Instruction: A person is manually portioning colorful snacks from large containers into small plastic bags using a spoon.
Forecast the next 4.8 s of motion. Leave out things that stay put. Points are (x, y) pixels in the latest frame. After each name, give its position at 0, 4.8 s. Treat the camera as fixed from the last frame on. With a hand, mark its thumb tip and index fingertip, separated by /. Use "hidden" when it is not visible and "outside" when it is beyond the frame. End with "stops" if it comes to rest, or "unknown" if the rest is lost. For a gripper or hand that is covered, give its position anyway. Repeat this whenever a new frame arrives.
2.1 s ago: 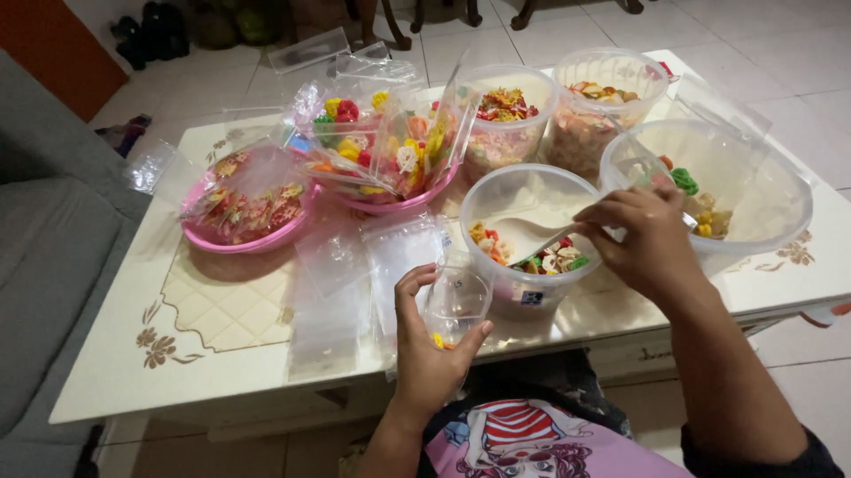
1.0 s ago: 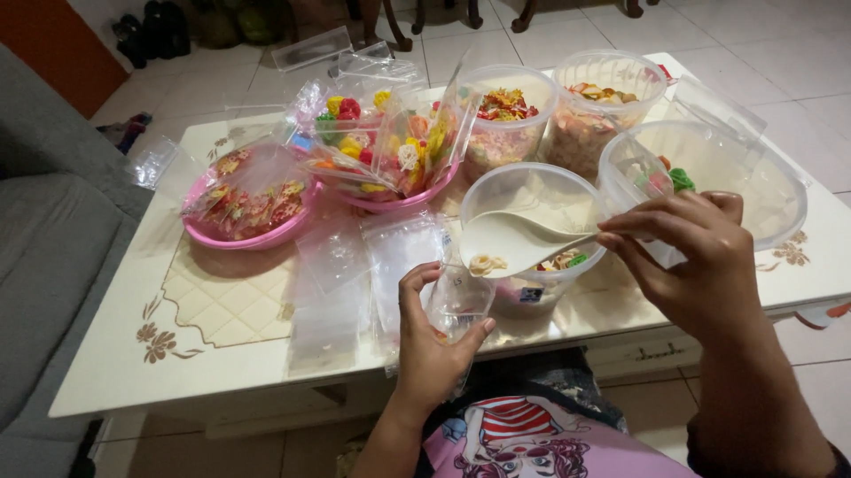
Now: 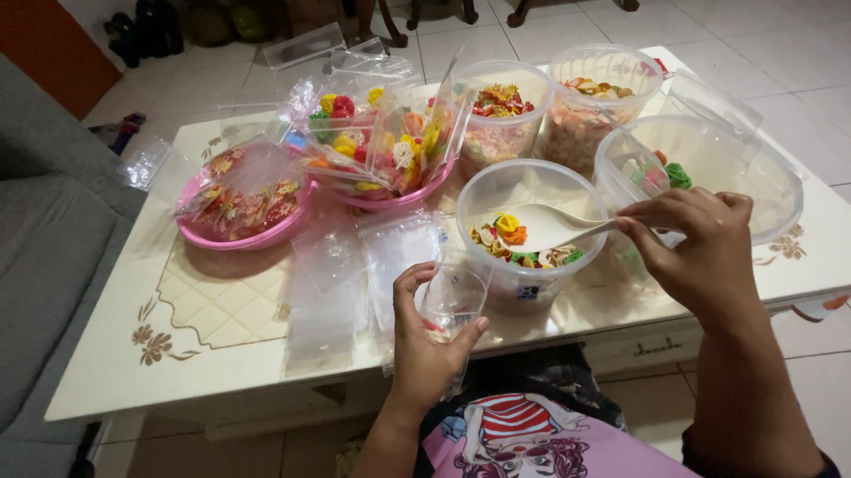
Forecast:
small clear plastic snack bag: (447, 321) (503, 340)
right hand: (614, 225)/(623, 221) (490, 390)/(484, 298)

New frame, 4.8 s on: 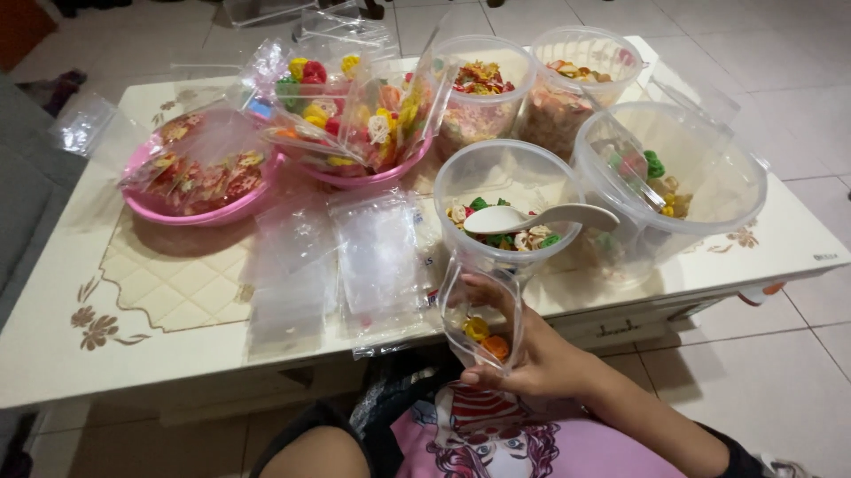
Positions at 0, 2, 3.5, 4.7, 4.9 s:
small clear plastic snack bag: (481, 325) (494, 331) (431, 322) (436, 322) (438, 322)
right hand: (467, 377)/(463, 281) (477, 383)/(475, 281) (574, 218)/(576, 206) (579, 225)/(581, 213) (595, 234)/(601, 224)

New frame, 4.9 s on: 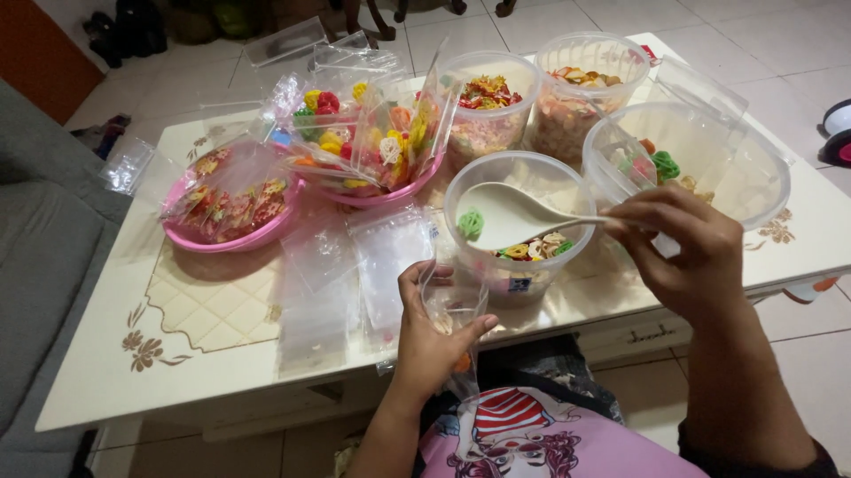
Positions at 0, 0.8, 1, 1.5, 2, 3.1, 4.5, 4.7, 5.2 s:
white plastic spoon: (532, 218) (530, 223) (544, 214) (523, 230) (529, 220) (512, 226) (529, 228) (535, 219) (531, 238)
right hand: (601, 231)/(607, 221) (582, 221)/(583, 212) (600, 213)/(603, 206) (596, 230)/(599, 219) (558, 217)/(557, 218) (590, 229)/(593, 219) (593, 225)/(597, 220) (607, 222)/(611, 210) (570, 235)/(564, 236)

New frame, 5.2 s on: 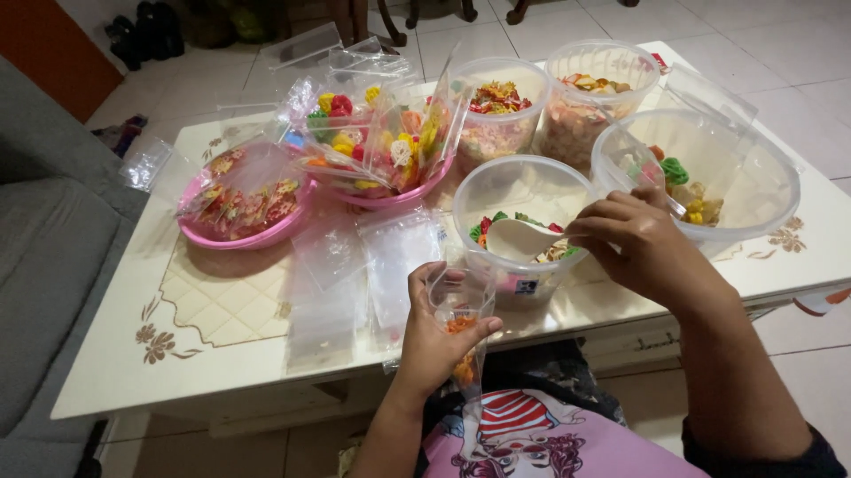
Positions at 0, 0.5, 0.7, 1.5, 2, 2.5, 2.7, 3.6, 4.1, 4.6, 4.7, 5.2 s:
white plastic spoon: (536, 239) (538, 220) (527, 225) (531, 221) (519, 237) (528, 244) (533, 233) (533, 223) (539, 212) (530, 240) (529, 244) (544, 219)
right hand: (575, 238)/(569, 238) (605, 220)/(609, 210) (605, 233)/(612, 220) (591, 221)/(594, 213) (601, 238)/(605, 230) (564, 244)/(559, 240) (579, 233)/(577, 228) (596, 222)/(599, 217) (597, 226)/(601, 223) (563, 244)/(557, 238) (567, 246)/(562, 240) (611, 217)/(615, 211)

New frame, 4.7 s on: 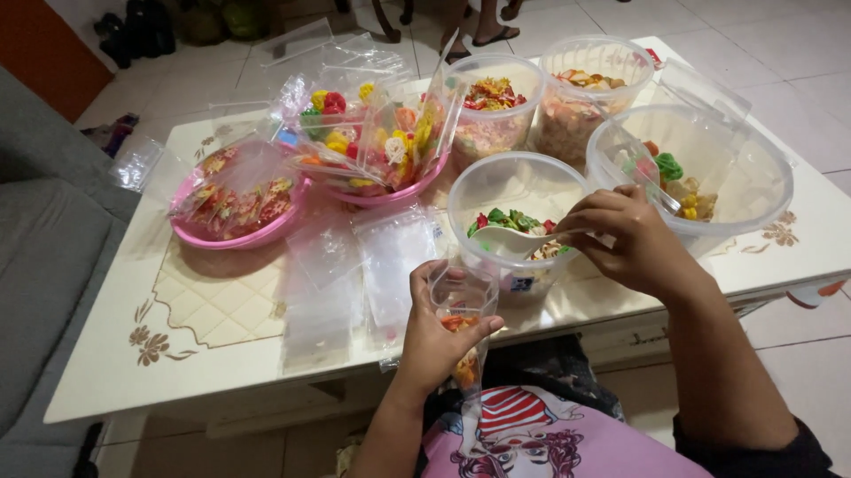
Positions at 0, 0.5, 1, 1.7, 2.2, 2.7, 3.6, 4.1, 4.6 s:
white plastic spoon: (525, 242) (540, 216) (543, 233) (537, 225) (546, 189) (520, 236) (529, 225) (537, 206) (530, 240)
right hand: (563, 243)/(558, 237) (607, 214)/(611, 208) (581, 234)/(578, 233) (597, 221)/(599, 215) (607, 199)/(612, 193) (596, 239)/(600, 231) (589, 223)/(593, 218) (596, 227)/(600, 222) (567, 242)/(561, 236)

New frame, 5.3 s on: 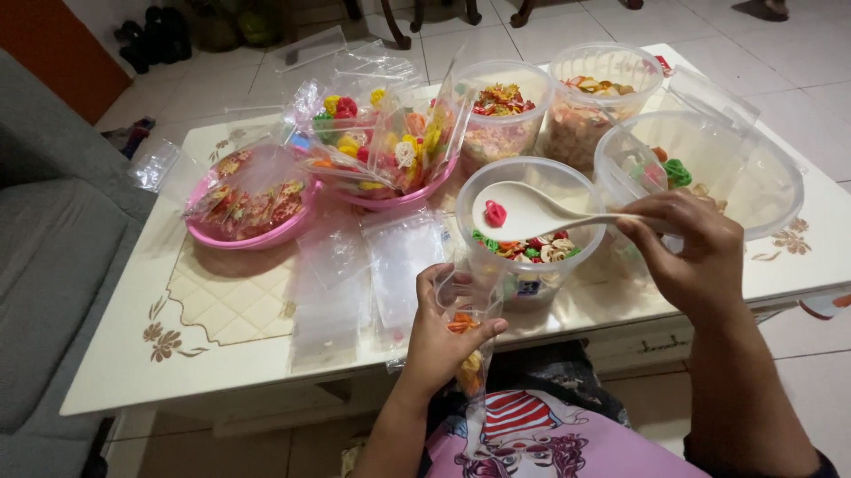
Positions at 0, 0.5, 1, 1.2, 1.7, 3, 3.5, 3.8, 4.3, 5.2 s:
white plastic spoon: (548, 215) (534, 234) (543, 235) stops
small clear plastic snack bag: (468, 328) (431, 313) (457, 353) (463, 315) (462, 342) (462, 329) (468, 306) (471, 304) (467, 313) (464, 318)
left hand: (502, 322)/(455, 268) (436, 309)/(392, 247) (390, 358)/(407, 228) (441, 344)/(421, 229) (477, 362)/(469, 349) (472, 347)/(462, 315) (479, 313)/(467, 296) (486, 304)/(470, 289) (461, 295)/(461, 303) (464, 302)/(459, 294)
right hand: (614, 225)/(619, 215) (579, 235)/(577, 224) (509, 393)/(469, 318) (486, 351)/(478, 310) (485, 363)/(479, 350) (476, 335)/(472, 321) (479, 307)/(480, 300) (480, 300)/(485, 288) (470, 296)/(474, 293) (472, 293)/(475, 294)

